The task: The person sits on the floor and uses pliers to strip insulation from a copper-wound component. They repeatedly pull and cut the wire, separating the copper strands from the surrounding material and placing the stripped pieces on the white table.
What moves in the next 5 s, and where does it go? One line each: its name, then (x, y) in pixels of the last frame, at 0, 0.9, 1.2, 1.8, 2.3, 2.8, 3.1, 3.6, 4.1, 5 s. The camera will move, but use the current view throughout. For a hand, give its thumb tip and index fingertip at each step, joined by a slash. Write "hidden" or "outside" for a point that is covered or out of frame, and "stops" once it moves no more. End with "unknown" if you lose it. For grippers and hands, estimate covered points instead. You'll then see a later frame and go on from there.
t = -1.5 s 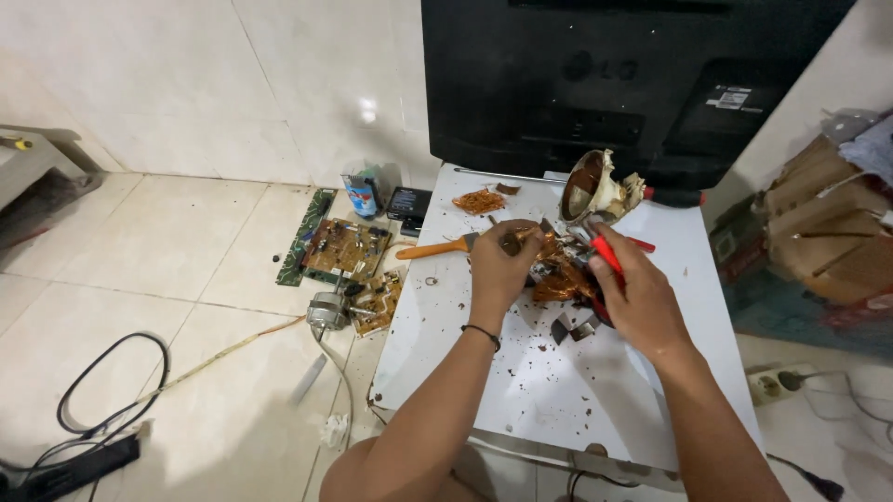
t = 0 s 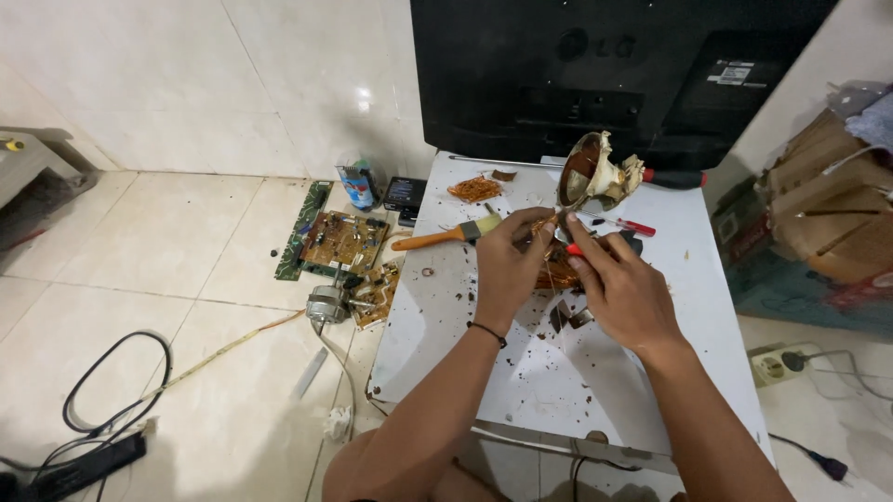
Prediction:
red utility knife: (576, 250) (591, 257) (596, 242) (591, 254) (592, 256) (592, 260) (605, 251) (627, 261) (612, 277) (629, 264)
copper-wound coil piece: (544, 234) (557, 238) (565, 244) (554, 236) (553, 239) (557, 244) stops
left hand: (548, 226)/(551, 213) (557, 223)/(557, 209) (557, 226)/(556, 213) (553, 219)/(547, 209) (559, 221)/(555, 212) (560, 226)/(558, 217) (563, 227)/(559, 217) (571, 242)/(574, 230) (573, 240)/(571, 236) (566, 233)/(563, 230)
right hand: (576, 260)/(566, 219) (575, 254)/(575, 215) (591, 246)/(581, 212) (583, 257)/(579, 220) (579, 258)/(582, 218) (576, 257)/(577, 224) (586, 252)/(585, 222) (586, 247)/(597, 235) (587, 261)/(590, 253) (590, 253)/(593, 244)

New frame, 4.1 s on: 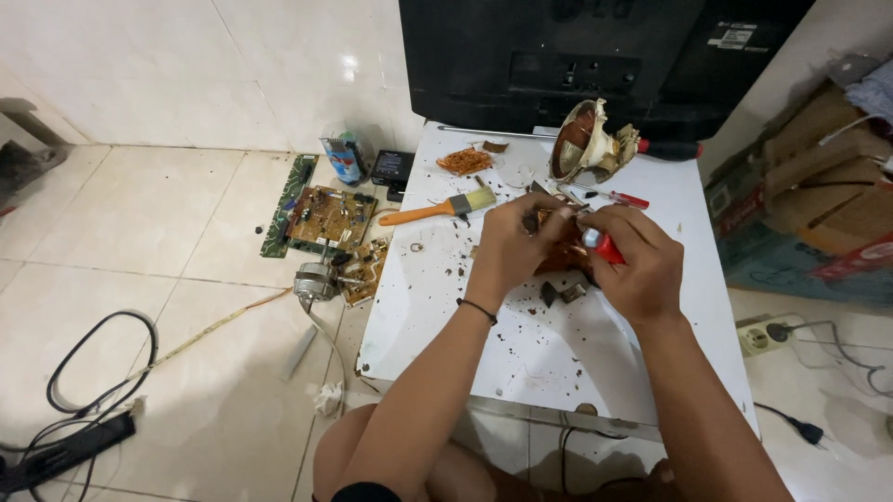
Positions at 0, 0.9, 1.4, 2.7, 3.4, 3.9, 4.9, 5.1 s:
red utility knife: (607, 248) (625, 235) (629, 231) (616, 223) (594, 220) (612, 229) (608, 226) (610, 219)
copper-wound coil piece: (547, 219) (551, 217) (565, 223) (571, 213) (567, 224) (574, 231) (558, 228) (560, 225)
left hand: (567, 210)/(565, 206) (560, 203)/(557, 200) (538, 180)/(543, 168) (532, 224)/(514, 233) (564, 210)/(570, 207) (555, 228)/(571, 221) (556, 220)/(568, 213) (549, 218)/(566, 204)
right hand: (581, 232)/(585, 224) (584, 224)/(587, 215) (593, 221)/(595, 215) (592, 215)/(602, 203) (580, 218)/(591, 195) (592, 228)/(595, 217) (568, 214)/(588, 211) (570, 209)/(586, 205)

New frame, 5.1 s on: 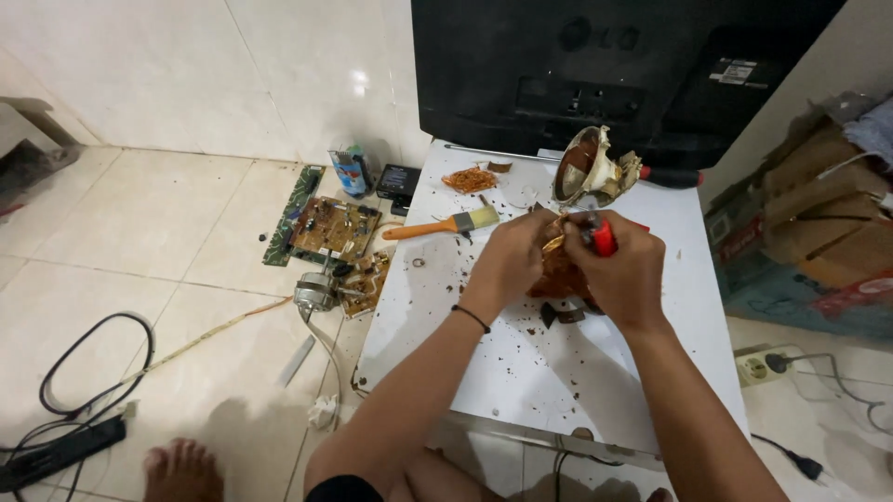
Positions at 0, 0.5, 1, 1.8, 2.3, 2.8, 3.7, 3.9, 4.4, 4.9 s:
red utility knife: (603, 238) (584, 245) (587, 243) (591, 245) (586, 246) (591, 241) (591, 247) stops
left hand: (544, 236)/(561, 223) (544, 213)/(552, 221) (548, 215)/(554, 226) (552, 214)/(555, 238) (547, 217)/(559, 227) stops
right hand: (564, 228)/(580, 225) (567, 246)/(569, 213) (570, 245)/(569, 217) (572, 238)/(568, 213) (571, 243)/(565, 218) (577, 238)/(566, 211) (573, 249)/(571, 228) (574, 249)/(571, 229) (570, 244)/(566, 222) (566, 240)/(563, 222)

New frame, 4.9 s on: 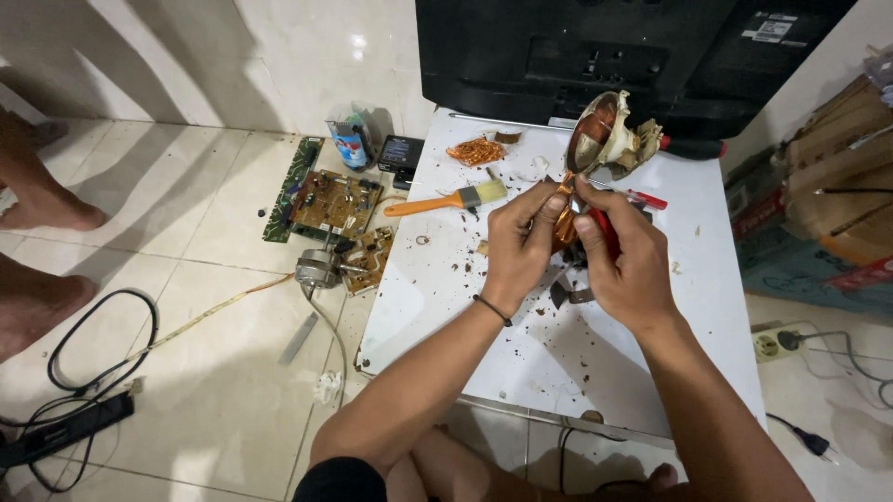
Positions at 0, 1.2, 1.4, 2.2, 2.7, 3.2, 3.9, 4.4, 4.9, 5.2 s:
red utility knife: (603, 227) (613, 255) (598, 230) (610, 227) (612, 225) (601, 212) (613, 223) (613, 226) (615, 254) (631, 249)
left hand: (557, 193)/(576, 209) (555, 196)/(569, 210) (561, 195)/(574, 201) (562, 199)/(574, 193) stops
right hand: (579, 217)/(576, 197) (606, 211)/(582, 196) (600, 217)/(586, 192) (589, 220)/(585, 193) (592, 217)/(589, 200) (598, 210)/(587, 192) (592, 218)/(584, 182) (588, 215)/(585, 196) (611, 202)/(591, 188) (634, 190)/(618, 177)

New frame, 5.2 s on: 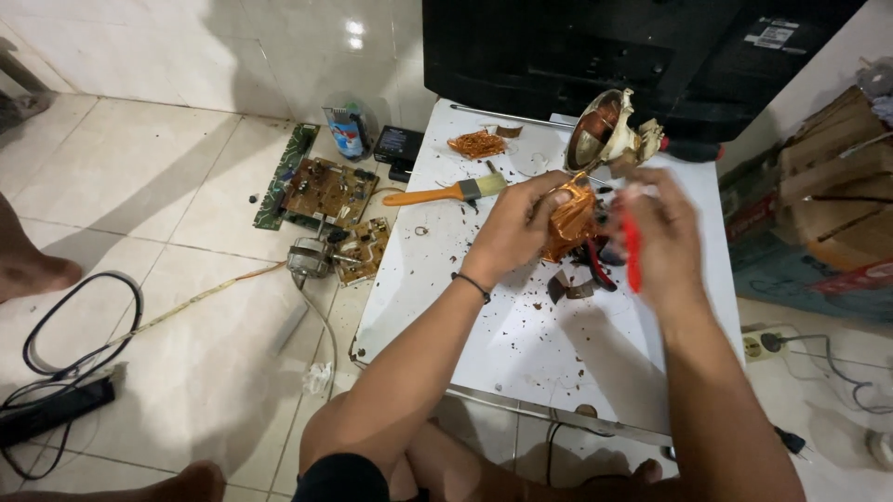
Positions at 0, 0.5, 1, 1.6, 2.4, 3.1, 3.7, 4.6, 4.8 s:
red utility knife: (631, 244) (639, 239) (614, 215) (611, 216) (615, 219) (608, 215) (604, 202) (607, 211) (609, 213)
copper-wound coil piece: (572, 209) (550, 188) (569, 207) stops
left hand: (564, 193)/(579, 187) (535, 176)/(543, 166) (563, 191)/(577, 184) (564, 194)/(580, 185) (566, 194)/(580, 185) (564, 203)/(580, 192) (568, 196)/(580, 184) stops
right hand: (636, 186)/(620, 173) (633, 184)/(611, 170) (596, 213)/(592, 182) (592, 212)/(590, 188) (595, 211)/(586, 180) (591, 213)/(589, 196) (615, 193)/(594, 179) (592, 210)/(594, 190) (590, 210)/(594, 200)

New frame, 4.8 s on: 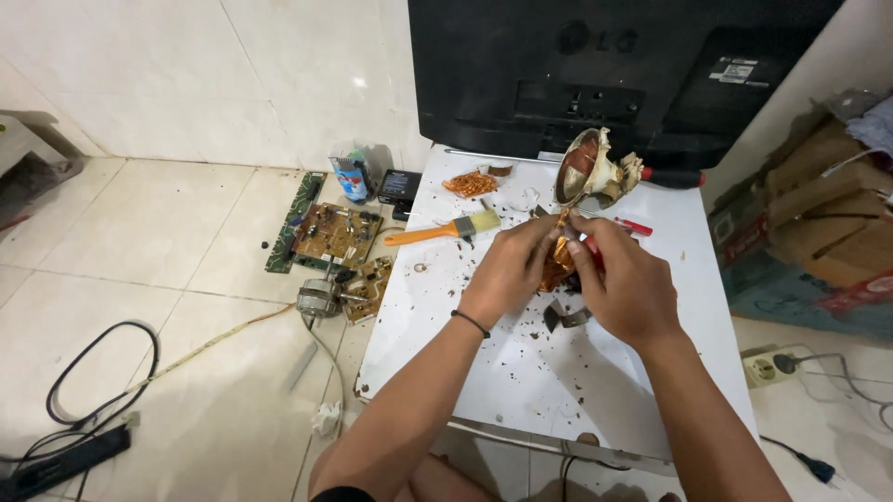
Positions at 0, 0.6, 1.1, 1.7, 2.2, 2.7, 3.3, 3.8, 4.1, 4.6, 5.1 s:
red utility knife: (592, 247) (592, 247) (594, 249) (593, 237) (594, 248) (593, 247) (590, 233) (595, 248) (593, 246) (595, 243) (591, 267)
right hand: (574, 245)/(577, 235) (572, 243)/(578, 236) (575, 241)/(577, 238) (581, 234)/(575, 228) (574, 245)/(576, 233) (573, 238)/(570, 230) (581, 233)/(572, 218) (573, 244)/(570, 222) (572, 240)/(572, 230) (575, 232)/(568, 224) (587, 227)/(571, 226)

